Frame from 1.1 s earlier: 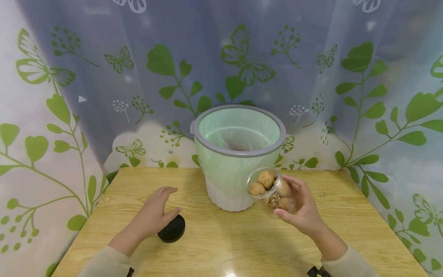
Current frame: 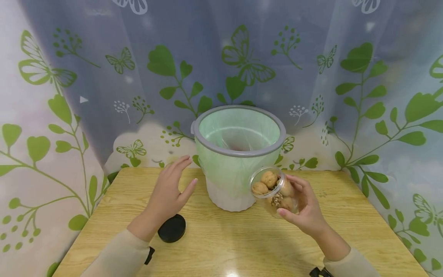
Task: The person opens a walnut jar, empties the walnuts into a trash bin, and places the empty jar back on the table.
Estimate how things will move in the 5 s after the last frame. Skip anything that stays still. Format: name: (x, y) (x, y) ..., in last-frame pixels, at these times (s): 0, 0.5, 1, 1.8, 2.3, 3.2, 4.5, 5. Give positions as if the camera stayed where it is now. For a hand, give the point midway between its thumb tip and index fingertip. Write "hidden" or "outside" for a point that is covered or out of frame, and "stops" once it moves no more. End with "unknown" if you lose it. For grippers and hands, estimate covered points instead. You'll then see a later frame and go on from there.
clear plastic jar: (276, 192) (276, 192) (277, 192) (279, 191) (279, 191) (287, 186) (308, 156) (311, 142)
left hand: (196, 168) (202, 156) (206, 149) (211, 141) stops

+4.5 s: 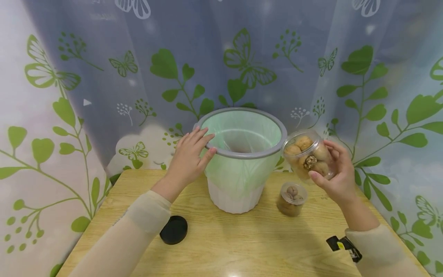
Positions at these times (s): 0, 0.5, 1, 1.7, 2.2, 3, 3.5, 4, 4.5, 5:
clear plastic jar: (310, 158) (312, 144) (308, 136) (306, 128) (301, 123) (296, 121) (294, 120) (292, 119) stops
right hand: (312, 155) (315, 142) (310, 136) (307, 128) (300, 124) (291, 121) (289, 121) (286, 121) stops

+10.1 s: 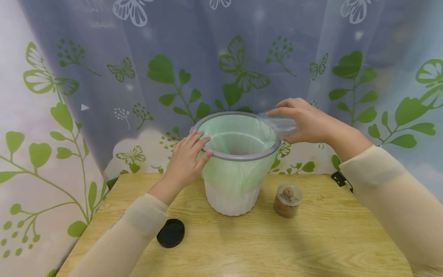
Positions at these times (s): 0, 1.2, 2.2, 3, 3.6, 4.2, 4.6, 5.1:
clear plastic jar: (278, 126) (282, 125) (297, 130) (303, 140) (305, 150) (302, 166) (297, 177) (290, 184)
right hand: (274, 128) (276, 128) (290, 131) (297, 141) (303, 148) (303, 165) (299, 175) (292, 181)

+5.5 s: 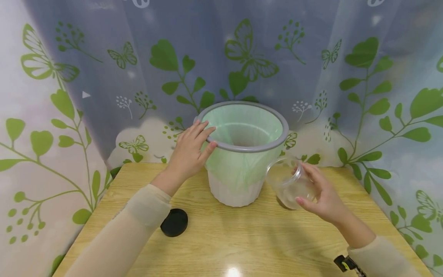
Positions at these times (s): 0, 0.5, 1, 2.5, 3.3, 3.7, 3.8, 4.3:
clear plastic jar: (291, 183) (283, 189) (276, 196) (255, 210) (246, 219) (241, 222) stops
right hand: (293, 179) (284, 185) (276, 190) (258, 202) (250, 208) (247, 210) stops

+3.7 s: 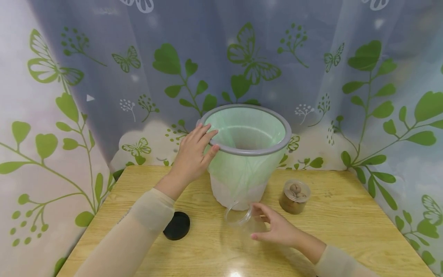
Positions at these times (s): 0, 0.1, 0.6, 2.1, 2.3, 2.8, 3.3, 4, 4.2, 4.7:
right hand: (249, 214) (249, 214) (249, 216) (249, 215) (248, 215) (247, 214) (248, 214) (253, 211) (256, 210) (264, 209)

